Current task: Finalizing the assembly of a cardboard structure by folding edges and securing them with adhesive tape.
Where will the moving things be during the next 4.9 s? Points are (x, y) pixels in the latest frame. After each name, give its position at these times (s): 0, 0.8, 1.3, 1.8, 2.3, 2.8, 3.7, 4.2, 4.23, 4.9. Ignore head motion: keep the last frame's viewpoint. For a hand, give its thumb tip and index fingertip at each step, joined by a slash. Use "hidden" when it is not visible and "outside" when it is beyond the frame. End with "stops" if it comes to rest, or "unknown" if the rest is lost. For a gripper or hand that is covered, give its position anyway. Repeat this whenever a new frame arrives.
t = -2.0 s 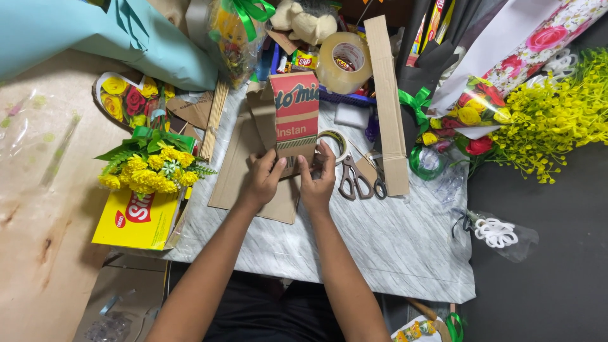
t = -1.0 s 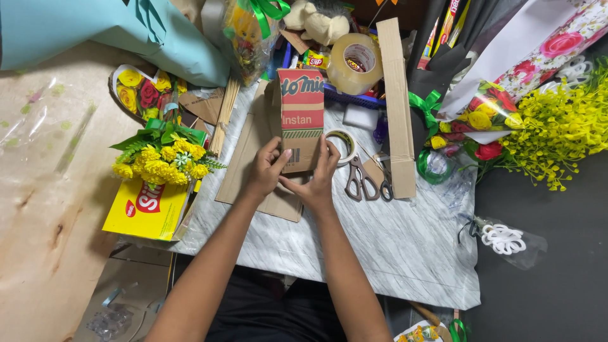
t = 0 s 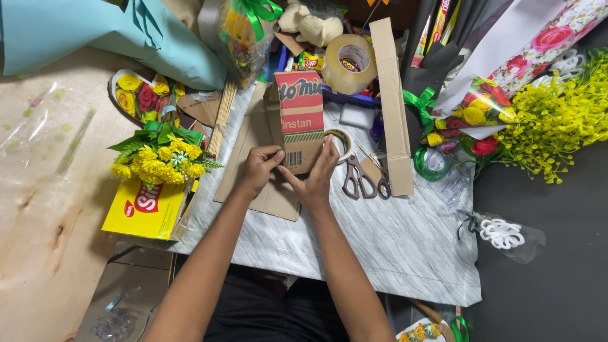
folded cardboard strip with red and green Indomie print: (301, 114) (303, 115) (300, 118) (298, 116) (305, 119) (302, 122) (361, 143) (382, 152) (382, 152) (370, 116)
folded brown cardboard strip with barcode: (301, 154) (303, 156) (274, 122) (270, 122) (273, 122) (273, 124) (287, 134) (289, 136) (291, 137) (292, 141)
left hand: (284, 152)/(287, 160) (282, 150)/(287, 145) (273, 149)/(285, 152) (281, 157)/(289, 149) (280, 153)/(286, 146) (296, 162)/(288, 146) (270, 153)/(260, 124) (289, 153)/(278, 132) (290, 153)/(280, 134) (299, 161)/(284, 133)
right hand: (280, 168)/(331, 137) (283, 169)/(334, 133) (311, 170)/(324, 158) (362, 159)/(343, 177) (313, 182)/(313, 159) (318, 176)/(329, 151) (318, 165)/(357, 139) (366, 162)/(370, 136) (364, 162)/(369, 136) (364, 131)/(369, 118)

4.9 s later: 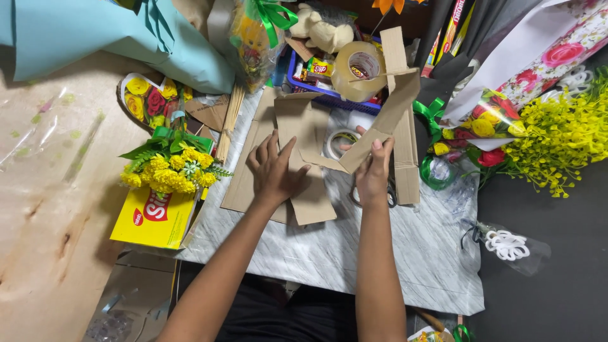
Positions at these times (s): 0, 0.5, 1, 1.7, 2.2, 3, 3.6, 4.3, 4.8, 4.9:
folded cardboard strip with red and green Indomie print: (382, 126) (332, 89) (325, 91) (322, 99) (321, 92) (324, 96) (321, 92) (328, 104) (330, 116) (329, 119)
folded brown cardboard strip with barcode: (300, 148) (303, 154) (288, 154) (278, 153) (284, 150) (289, 138) (291, 141) (288, 146) (292, 152) (294, 154)
left hand: (307, 168)/(293, 140) (295, 161)/(291, 160) (273, 154)/(279, 161) (266, 159)/(267, 154) (282, 170)/(274, 137) (287, 164)/(291, 165) (297, 170)/(298, 178) (274, 159)/(270, 146) (271, 130)/(258, 112) (267, 125)/(262, 108)
right hand: (377, 142)/(380, 128) (334, 96)/(337, 95) (339, 89)/(337, 106) (367, 222)/(348, 161) (315, 176)/(317, 172) (336, 164)/(337, 158) (324, 121)/(346, 107) (323, 144)/(345, 119) (321, 155)/(346, 128) (321, 157)/(347, 130)

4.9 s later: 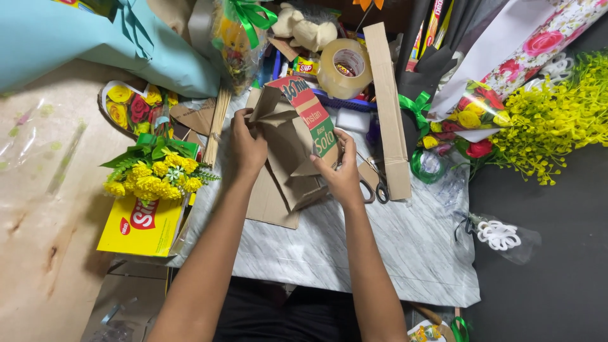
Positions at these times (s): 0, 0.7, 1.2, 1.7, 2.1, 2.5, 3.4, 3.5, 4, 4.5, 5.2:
folded cardboard strip with red and green Indomie print: (314, 118) (323, 128) (323, 122) (323, 123) (321, 123) (328, 122) (328, 126) (327, 127) (338, 121) (332, 122) (333, 116)
folded brown cardboard strip with barcode: (283, 155) (278, 154) (284, 145) (280, 136) (279, 136) (282, 130) (274, 127) (273, 128) (274, 129) (283, 130) (270, 127)
left hand: (254, 127)/(248, 109) (247, 114)/(251, 98) (265, 126)/(252, 94) (298, 201)/(302, 172) (296, 193)/(292, 176) (290, 187)/(271, 134) (280, 170)/(273, 149) (279, 169)/(272, 149) (292, 182)/(271, 153) (298, 194)/(283, 151) (300, 190)/(269, 158)
right hand: (308, 156)/(333, 128) (322, 172)/(329, 150) (329, 168)/(329, 150) (334, 166)/(328, 149) (331, 167)/(325, 151) (328, 168)/(326, 153) (319, 168)/(324, 152) (313, 170)/(322, 151) (346, 166)/(336, 149) (314, 172)/(327, 151) (317, 164)/(328, 150)

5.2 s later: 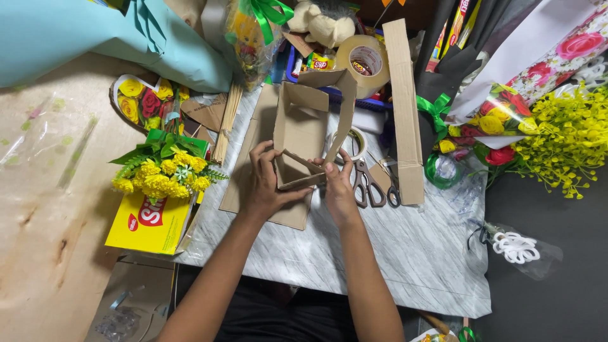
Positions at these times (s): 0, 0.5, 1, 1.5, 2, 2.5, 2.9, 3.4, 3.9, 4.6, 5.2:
folded cardboard strip with red and green Indomie print: (346, 116) (341, 115) (337, 122) (336, 131) (335, 130) (349, 128) (344, 126) (335, 126) (325, 125) (328, 127) (329, 133)
folded brown cardboard strip with barcode: (281, 125) (284, 129) (285, 130) (283, 131) (280, 126) (289, 130) (280, 128) (266, 125) (270, 126) (275, 125) (280, 129)
left hand: (309, 191)/(278, 157) (308, 194)/(291, 167) (305, 190)/(294, 161) (303, 182)/(288, 163) (300, 176)/(280, 170) (308, 205)/(274, 140) (286, 173)/(270, 132) (282, 174)/(267, 135) (278, 173)/(266, 134) (289, 180)/(269, 134) (287, 180)/(272, 135)
right hand: (327, 165)/(339, 151) (313, 168)/(332, 147) (309, 159)/(329, 143) (294, 165)/(326, 145) (296, 171)/(326, 147) (308, 164)/(334, 145) (304, 171)/(325, 144) (296, 172)/(322, 141) (298, 169)/(314, 140) (301, 171)/(296, 155) (305, 166)/(325, 137)

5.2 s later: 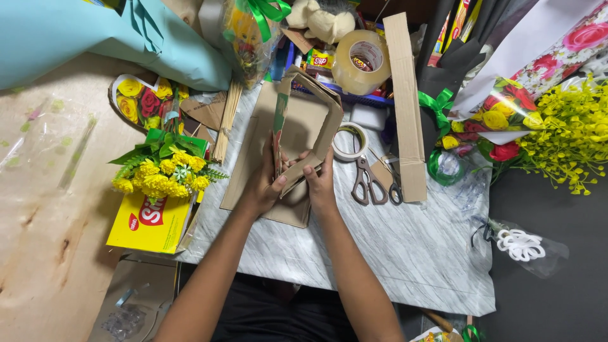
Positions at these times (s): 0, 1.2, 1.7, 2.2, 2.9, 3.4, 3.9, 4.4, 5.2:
folded cardboard strip with red and green Indomie print: (329, 130) (329, 125) (326, 130) (334, 128) (346, 125) (354, 120) (357, 117) (363, 119) (367, 126)
folded brown cardboard strip with barcode: (279, 127) (271, 128) (278, 128) (269, 133) (278, 126) (271, 126) (282, 129) (289, 124) (301, 153)
left hand: (286, 178)/(271, 134) (288, 175)/(282, 163) (295, 183)/(276, 144) (295, 179)/(279, 142) (300, 179)/(282, 148) (302, 164)/(273, 136) (322, 179)/(311, 157) (320, 171)/(290, 140) (321, 112)/(311, 101)
right hand: (304, 164)/(326, 135) (297, 172)/(297, 150) (299, 167)/(294, 156) (310, 165)/(300, 158) (319, 162)/(305, 153) (307, 165)/(310, 149) (326, 168)/(305, 154) (324, 161)/(308, 153) (328, 167)/(324, 160)

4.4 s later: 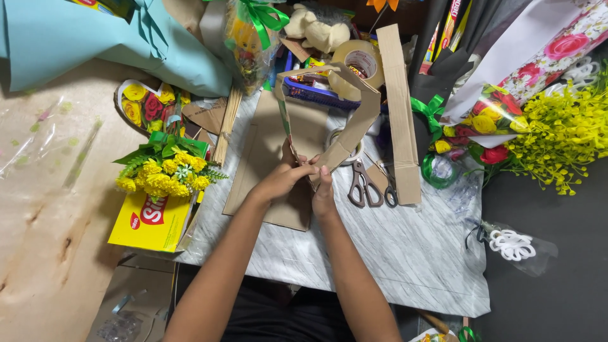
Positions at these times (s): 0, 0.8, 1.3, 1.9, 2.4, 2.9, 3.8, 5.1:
folded cardboard strip with red and green Indomie print: (358, 123) (363, 131) (358, 132) stops
folded brown cardboard strip with barcode: (287, 128) (298, 156) (307, 156) (303, 162) (305, 162) (306, 163) (306, 168) (305, 171)
left hand: (317, 173)/(288, 144) (318, 116)/(309, 105) (342, 114)/(319, 65) (341, 139)/(333, 118) (334, 131)/(334, 120) (335, 131)/(329, 125) (333, 132)/(335, 127) (350, 149)/(335, 130)
right hand: (321, 163)/(305, 156) (325, 169)/(321, 163) (320, 173)/(318, 164) (322, 172)/(319, 162) (322, 171)/(319, 161) (320, 171)/(319, 161) (317, 171)/(321, 157) (318, 170)/(322, 152)

